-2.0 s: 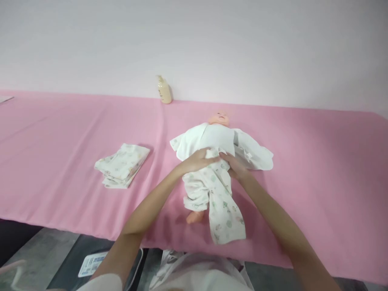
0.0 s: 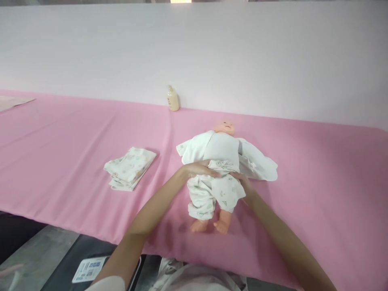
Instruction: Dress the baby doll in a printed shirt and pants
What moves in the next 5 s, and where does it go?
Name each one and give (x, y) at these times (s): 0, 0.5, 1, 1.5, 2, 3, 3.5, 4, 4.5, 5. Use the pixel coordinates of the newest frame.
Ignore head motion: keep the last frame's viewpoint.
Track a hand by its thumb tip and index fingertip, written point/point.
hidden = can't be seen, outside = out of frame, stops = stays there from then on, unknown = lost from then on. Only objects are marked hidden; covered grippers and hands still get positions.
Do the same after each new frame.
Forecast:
left hand: (222, 178)/(227, 170) (222, 167)/(222, 165) (220, 180)/(225, 168) (222, 169)/(222, 166) (217, 177)/(220, 171) (211, 184)/(220, 176) (212, 180)/(221, 171) (212, 189)/(221, 177) (215, 186)/(224, 168) (209, 179)/(219, 170)
right hand: (228, 174)/(221, 173) (227, 172)/(222, 170) (225, 173)/(221, 169) (226, 171)/(220, 168) (225, 170)/(219, 168) (225, 181)/(225, 180) (227, 181)/(223, 175) (231, 182)/(227, 179) (233, 176)/(230, 168) (231, 196)/(218, 188)

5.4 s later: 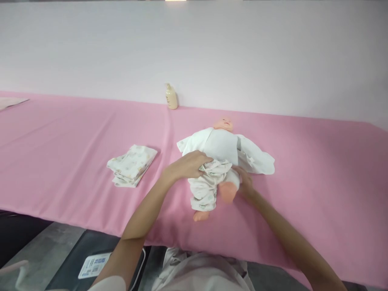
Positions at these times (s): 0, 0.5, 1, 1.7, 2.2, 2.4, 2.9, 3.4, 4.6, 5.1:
printed baby pants: (209, 180) (210, 191) (212, 188) (220, 183) (220, 181) (220, 182) (222, 179) stops
left hand: (199, 170)/(203, 172) (199, 178)/(212, 187) (210, 176)/(226, 171) (233, 193)/(241, 190) (238, 186)/(229, 186) (246, 202)/(238, 201) (250, 234)/(241, 226) (213, 149)/(210, 156) (204, 147)/(210, 148) (205, 150)/(201, 154)

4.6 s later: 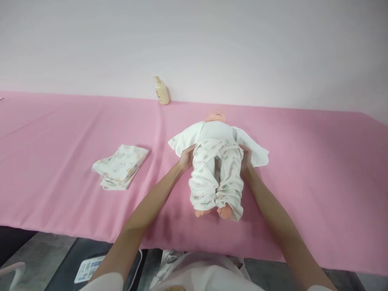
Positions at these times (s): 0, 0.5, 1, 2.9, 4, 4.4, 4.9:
left hand: (196, 145)/(203, 146) (197, 147)/(194, 152) (199, 148)/(196, 152) (196, 136)/(195, 140) (188, 133)/(183, 138) (205, 130)/(207, 128) (222, 140)/(223, 140)
right hand: (237, 143)/(229, 148) (237, 147)/(236, 153) (235, 148)/(230, 148) (230, 138)/(229, 142) (241, 134)/(244, 135) (247, 140)/(248, 138) (251, 141)/(254, 136)

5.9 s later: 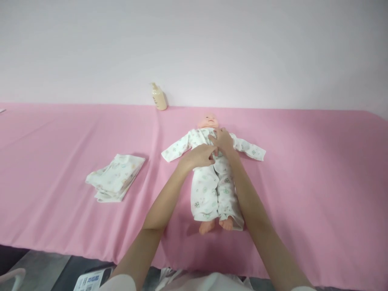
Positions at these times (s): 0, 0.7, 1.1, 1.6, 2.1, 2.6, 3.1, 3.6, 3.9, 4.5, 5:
left hand: (213, 161)/(216, 159) (209, 128)/(209, 129) (210, 128)/(210, 128) (207, 129)/(210, 129) (210, 127)/(211, 129) (208, 129)/(210, 128) (208, 130)/(210, 127) (208, 131)/(210, 126) (205, 132)/(208, 127) (208, 140)/(212, 139) (205, 140)/(210, 139)

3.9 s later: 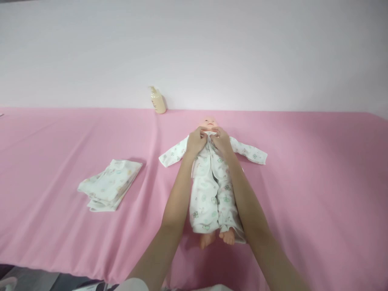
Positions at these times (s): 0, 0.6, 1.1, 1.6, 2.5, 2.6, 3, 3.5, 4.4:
left hand: (205, 136)/(208, 131) (208, 144)/(212, 143) (205, 144)/(210, 143) (205, 143)/(211, 142) (207, 143)/(210, 138) (207, 143)/(209, 139) (208, 143)/(206, 139) (207, 144)/(208, 140) (205, 158)/(208, 158)
right hand: (212, 136)/(211, 130) (215, 144)/(214, 148) (215, 144)/(212, 147) (216, 143)/(213, 147) (211, 144)/(211, 144) (211, 145)/(211, 144) (210, 145)/(211, 145) (211, 141)/(211, 144) (209, 162)/(217, 159)

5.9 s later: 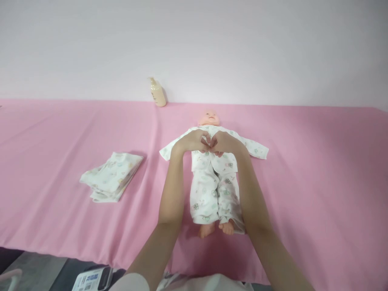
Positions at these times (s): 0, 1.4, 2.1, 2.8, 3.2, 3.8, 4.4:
left hand: (209, 150)/(210, 145) (201, 137)/(199, 137) (207, 136)/(210, 138) (206, 137)/(208, 138) (190, 125)/(193, 127) (208, 126)/(209, 127) (209, 127)/(209, 128)
right hand: (214, 152)/(213, 153) (242, 123)/(243, 125) (252, 119)/(252, 121) (254, 121)/(253, 123) (271, 122)/(271, 122) (215, 127)/(211, 126) (214, 128)/(213, 130)

